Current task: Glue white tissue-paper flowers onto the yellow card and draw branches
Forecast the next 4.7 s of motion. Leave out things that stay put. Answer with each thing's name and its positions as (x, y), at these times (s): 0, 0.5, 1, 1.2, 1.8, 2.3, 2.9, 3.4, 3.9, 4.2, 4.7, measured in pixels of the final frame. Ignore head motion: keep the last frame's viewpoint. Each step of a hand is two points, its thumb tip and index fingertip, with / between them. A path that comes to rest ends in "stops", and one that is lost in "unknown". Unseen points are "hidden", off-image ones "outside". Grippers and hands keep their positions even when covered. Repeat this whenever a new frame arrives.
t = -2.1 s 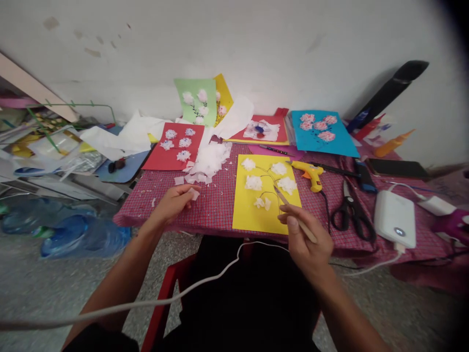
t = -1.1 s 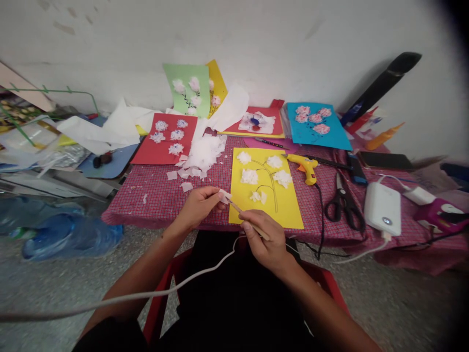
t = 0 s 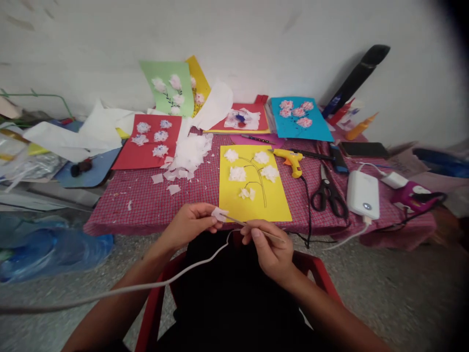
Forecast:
wooden pencil: (253, 228) (272, 215) (266, 195) (266, 194) (266, 190) (282, 201) (263, 209) (247, 213) (248, 212) (252, 211) (260, 224)
small white tissue square: (219, 214) (243, 212) (253, 195) (253, 195) (251, 196) (247, 195) hidden hidden hidden hidden hidden
small white tissue square: (174, 189) (174, 189) (174, 189) (174, 189) (174, 189) (174, 189) (176, 187) (218, 197) (221, 201) (224, 198) (232, 217)
left hand: (220, 220)/(224, 216) (245, 212)/(244, 214) (250, 197)/(246, 200) (248, 197)/(246, 199) (246, 199)/(248, 197) (199, 197)/(202, 196) (183, 189)/(178, 191) (225, 202)/(221, 197) (223, 203)/(225, 198) (223, 200)/(224, 195) (230, 216)/(233, 214)
right hand: (254, 231)/(248, 224) (272, 215)/(268, 217) (259, 192)/(258, 198) (256, 193)/(256, 198) (260, 187)/(261, 195) (279, 202)/(276, 202) (262, 213)/(259, 207) (243, 215)/(237, 209) (247, 213)/(241, 209) (249, 213)/(244, 208) (261, 223)/(256, 220)

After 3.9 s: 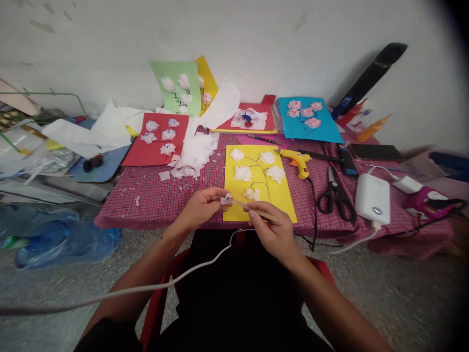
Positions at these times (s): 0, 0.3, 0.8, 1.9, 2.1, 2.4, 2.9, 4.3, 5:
wooden pencil: (253, 211) (257, 210) (265, 224) (270, 198) (268, 198) (265, 195) (269, 194) (273, 206) (259, 214)
small white tissue square: (226, 199) (228, 197) (237, 215) (259, 194) (257, 195) (255, 197) (258, 195) (250, 195) hidden
small white tissue square: (165, 175) (165, 175) (165, 175) (165, 175) (165, 175) (165, 175) (165, 175) (174, 179) (228, 200)
left hand: (228, 201)/(230, 197) (228, 199)/(229, 194) (234, 215)/(237, 213) (253, 199)/(255, 199) (251, 199)/(255, 196) (254, 201)/(253, 197) (254, 198)/(255, 197) (186, 180)/(185, 185) (228, 203)/(232, 198)
right hand: (252, 213)/(246, 208) (254, 213)/(249, 207) (265, 223)/(261, 219) (264, 199)/(261, 199) (263, 198)/(259, 199) (257, 193)/(256, 197) (264, 191)/(261, 195) (271, 209)/(266, 203) (257, 216)/(250, 211)

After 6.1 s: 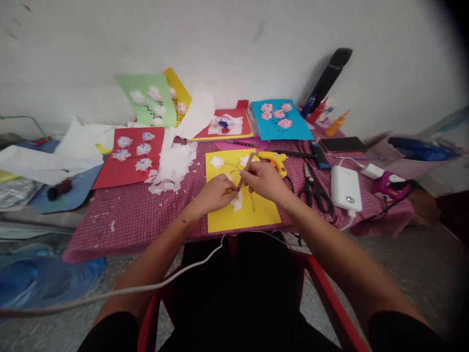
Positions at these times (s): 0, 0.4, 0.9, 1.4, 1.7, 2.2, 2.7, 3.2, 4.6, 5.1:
wooden pencil: (245, 172) (243, 177) (239, 181) (253, 177) (262, 204) (244, 229) (241, 221) (233, 229) (231, 193) (233, 190)
small white tissue square: hidden hidden hidden hidden hidden (169, 188) (165, 189) (204, 212) hidden hidden
left hand: (234, 193)/(236, 195) (231, 195)/(236, 197) (227, 194)/(233, 193) (219, 194)/(226, 191) (196, 208)/(196, 205) (171, 192)/(169, 186) (167, 192)/(166, 196) (201, 215)/(200, 218) (229, 205)/(227, 211) (229, 206)/(229, 209)
right hand: (242, 173)/(244, 180) (241, 178)/(242, 185) (237, 182)/(243, 190) (251, 176)/(252, 181) (262, 207)/(259, 204) (241, 230)/(236, 229) (237, 226)/(231, 220) (228, 232)/(222, 226) (231, 198)/(232, 200) (233, 197)/(232, 199)

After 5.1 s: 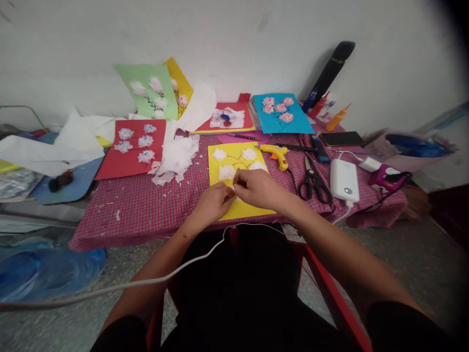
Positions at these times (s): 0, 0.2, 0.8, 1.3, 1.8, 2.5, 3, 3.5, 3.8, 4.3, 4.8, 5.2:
wooden pencil: (237, 180) (237, 182) (239, 184) (245, 180) (240, 182) (233, 183) (239, 183) (268, 179) (275, 195) (272, 197) (270, 202) (275, 200)
left hand: (232, 196)/(232, 200) (230, 197)/(233, 198) (229, 198)/(233, 194) (229, 199)/(233, 192) (229, 198)/(232, 191) (228, 197)/(230, 195) (229, 199)/(231, 196) (217, 197)/(223, 198) (218, 203)/(225, 199) (247, 210)/(249, 197) (239, 206)/(242, 199) (241, 212)/(239, 209)
right hand: (237, 187)/(236, 189) (237, 187)/(236, 190) (240, 188)/(236, 191) (243, 184)/(241, 187) (238, 186)/(235, 189) (233, 186)/(233, 190) (237, 184)/(235, 189) (266, 180)/(265, 179) (271, 198)/(268, 196) (270, 201)/(266, 198) (267, 205)/(261, 200) (271, 202)/(266, 201)

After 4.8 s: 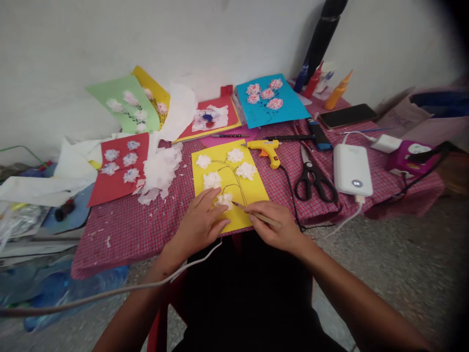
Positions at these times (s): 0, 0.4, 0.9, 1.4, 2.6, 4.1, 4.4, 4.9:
wooden pencil: (256, 214) (261, 211) (260, 212) (261, 213) (264, 212) (247, 208) stops
left hand: (225, 220)/(228, 210) (228, 226)/(227, 222) (206, 211)/(207, 207) (212, 209)/(211, 214) (213, 211)/(212, 215) (215, 216)/(221, 209) stops
right hand: (253, 217)/(244, 213) (256, 214)/(250, 213) (256, 215)/(252, 215) (256, 214)/(253, 214) (263, 212)/(259, 208) (243, 211)/(239, 211) stops

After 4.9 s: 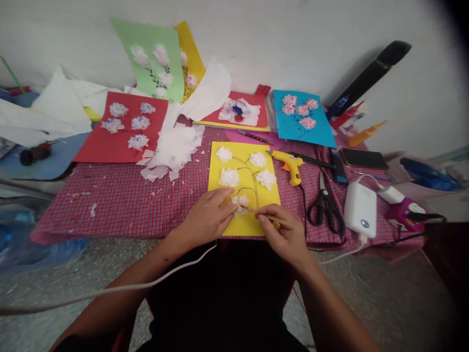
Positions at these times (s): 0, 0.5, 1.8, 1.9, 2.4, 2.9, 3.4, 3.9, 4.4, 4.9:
wooden pencil: (267, 216) (267, 213) (266, 214) (267, 214) (266, 213) (264, 211) (266, 213) (265, 211) (265, 202) (264, 200)
right hand: (261, 217)/(257, 216) (262, 215)/(258, 213) (261, 216)/(258, 215) (261, 215)/(258, 214) (260, 214)/(257, 213) (258, 213)/(255, 210) (260, 214)/(256, 213) (258, 212)/(255, 209) (259, 202)/(257, 200) (259, 200)/(257, 202)

